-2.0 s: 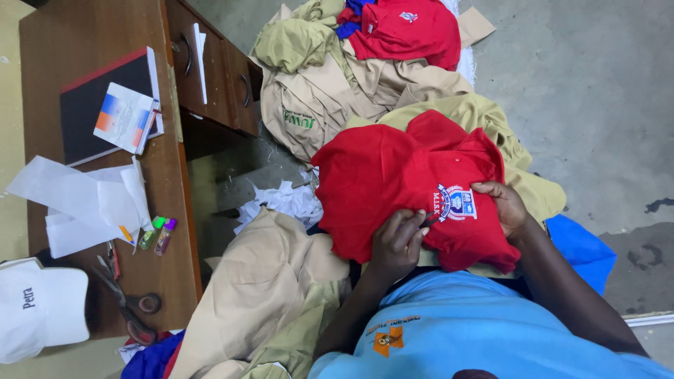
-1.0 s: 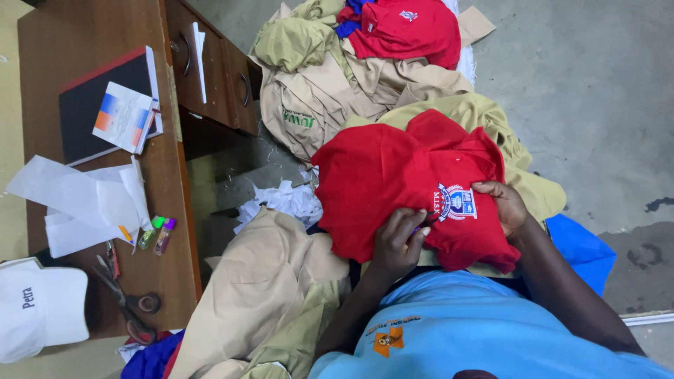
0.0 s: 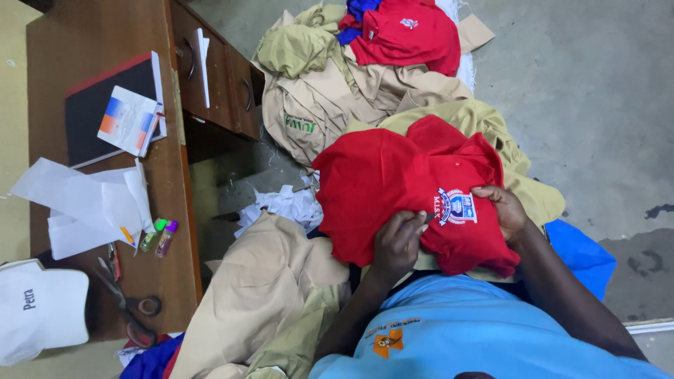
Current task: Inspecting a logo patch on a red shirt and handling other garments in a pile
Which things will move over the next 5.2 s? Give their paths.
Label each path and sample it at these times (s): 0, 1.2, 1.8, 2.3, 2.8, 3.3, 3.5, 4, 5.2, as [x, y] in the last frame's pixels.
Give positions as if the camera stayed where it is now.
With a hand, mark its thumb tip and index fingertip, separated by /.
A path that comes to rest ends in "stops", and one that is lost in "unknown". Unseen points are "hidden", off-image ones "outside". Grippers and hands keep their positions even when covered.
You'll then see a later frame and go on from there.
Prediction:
red polo shirt with crest patch: [409, 195] [412, 187] [428, 191] [425, 209] [414, 198] stops
purple-handled thread snips: [427, 220] [425, 246] hidden hidden hidden [315, 83] hidden hidden hidden
beige garment with green lettering: [339, 107] [339, 107] [339, 107] [333, 88] [338, 90] [326, 78] [329, 93] [337, 106] [324, 87]
left hand: [424, 225]/[424, 216] [445, 253]/[471, 231] [389, 201]/[398, 179] [326, 123]/[323, 125] [318, 126]/[317, 122] [319, 82]/[324, 85] [332, 111]/[335, 115] [378, 128]/[377, 133] [323, 77]/[323, 93]
right hand: [473, 191]/[458, 193] [474, 164]/[450, 175] [495, 163]/[509, 146] [381, 155]/[381, 143] [376, 143]/[377, 132] [375, 139]/[376, 134] [376, 143]/[375, 136] [438, 110]/[453, 79] [358, 99]/[357, 103]

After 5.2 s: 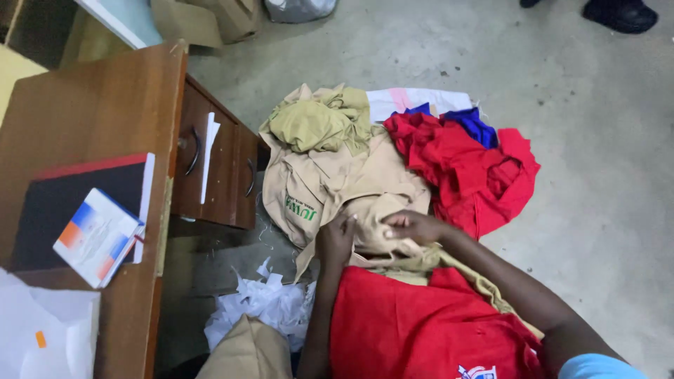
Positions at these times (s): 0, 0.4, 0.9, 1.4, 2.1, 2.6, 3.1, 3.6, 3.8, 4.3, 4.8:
purple-handled thread snips: hidden hidden hidden hidden hidden hidden [342, 273] [326, 211] [328, 214] [376, 270] hidden
second red polo shirt with crest patch: [474, 177] [474, 177] [478, 174] [471, 158] [396, 201] [394, 225] [405, 243] [386, 228] [391, 233] [404, 260] [380, 246]
red shirt with blue trim: [416, 137] [416, 137] [416, 137] [420, 127] [370, 161] [435, 352] stops
beige garment with green lettering: [342, 195] [360, 183] [371, 180] outside stops
left hand: [352, 216]/[348, 229] [302, 189]/[304, 195] [400, 181]/[390, 177] [449, 155]/[434, 156] [321, 234]/[317, 236] [387, 228]/[386, 228] [355, 247]/[351, 246] [336, 192]/[328, 195] [340, 196]/[332, 200] [401, 275]/[393, 270] [297, 233]/[299, 233]
right hand: [386, 238]/[384, 241] [411, 208]/[415, 199] [485, 194]/[504, 218] [472, 189]/[473, 187] [369, 217]/[367, 218] [384, 269]/[388, 269] [434, 261]/[455, 235] [409, 262]/[419, 259] [412, 267]/[422, 263] [434, 236]/[431, 245] [429, 215]/[430, 216]

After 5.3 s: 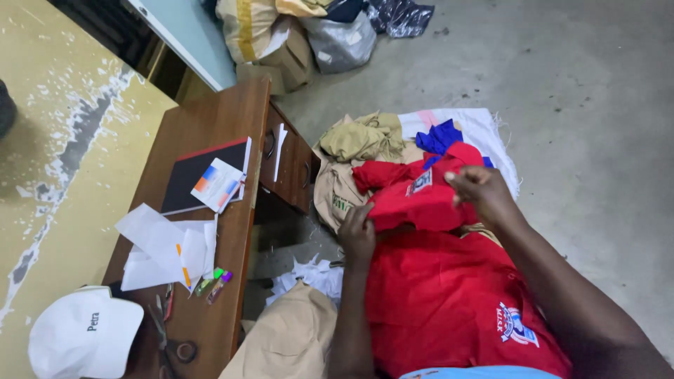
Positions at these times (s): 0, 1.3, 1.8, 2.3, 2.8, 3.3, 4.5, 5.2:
purple-handled thread snips: hidden [455, 313] [477, 320] [468, 316] [469, 317] [472, 315] [463, 307] [461, 300]
second red polo shirt with crest patch: [424, 200] [466, 299] [467, 296] [462, 288] [464, 289] [464, 291] [463, 284] [463, 284]
left hand: [371, 220]/[378, 204] [468, 315]/[461, 284] [489, 328]/[482, 299] [479, 320]/[470, 300] [477, 318]/[469, 300] [479, 316]/[472, 300] [469, 308]/[462, 292] [466, 305]/[461, 289]
right hand: [451, 176]/[460, 189] [485, 278]/[471, 278] [486, 281]/[486, 284] [485, 285]/[493, 290] [484, 284]/[494, 289] [481, 282]/[488, 286] [481, 282]/[484, 282] [484, 288]/[487, 283]

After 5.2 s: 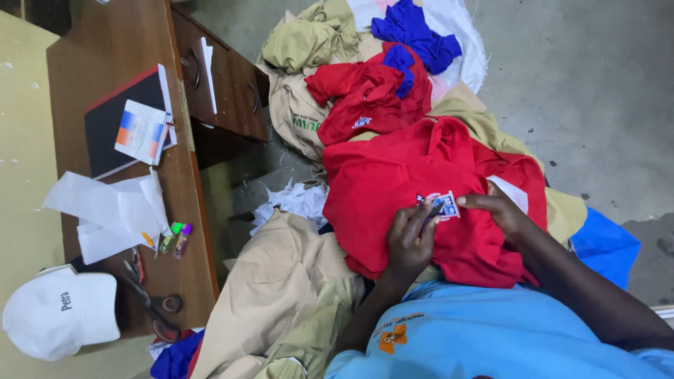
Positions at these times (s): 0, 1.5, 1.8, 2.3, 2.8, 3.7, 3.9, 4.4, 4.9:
purple-handled thread snips: [430, 216] [429, 213] [427, 213] [429, 208] [434, 232] stops
left hand: [434, 220]/[429, 205] [432, 217]/[430, 204] [432, 217]/[427, 203] [431, 213]/[427, 200] [441, 231]/[436, 215] stops
right hand: [452, 201]/[454, 194] [456, 200]/[458, 193] [457, 200]/[462, 193] [466, 197]/[468, 187] [463, 187]/[461, 188] [452, 186]/[454, 187] [455, 186]/[457, 188] [464, 186]/[467, 187] [457, 187]/[457, 186]

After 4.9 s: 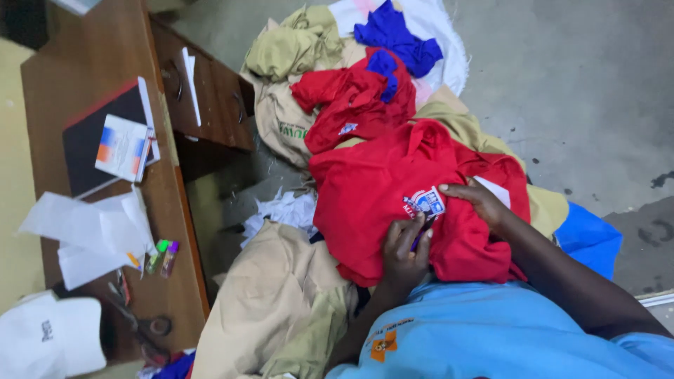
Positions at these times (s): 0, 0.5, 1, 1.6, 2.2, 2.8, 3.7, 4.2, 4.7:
purple-handled thread snips: [422, 231] [422, 227] [421, 234] [423, 234] [418, 217] [408, 215] [395, 222] [396, 161] [419, 193]
second red polo shirt with crest patch: [416, 202] [416, 198] [414, 207] [416, 211] [417, 209] [420, 209] [415, 216] [421, 227] [424, 217]
left hand: [428, 230]/[422, 214] [428, 229]/[422, 213] [427, 230]/[423, 213] [430, 233]/[425, 216] [428, 219]/[422, 201] [412, 217]/[410, 198] [403, 219]/[398, 203] [404, 163]/[410, 143] [431, 195]/[431, 179]
right hand: [441, 188]/[441, 187] [445, 185]/[442, 183] [441, 184]/[430, 176] [441, 188]/[431, 183] [442, 185]/[438, 185] [445, 195]/[434, 182] [432, 197]/[415, 192] [431, 201]/[424, 196] [440, 198]/[429, 194]

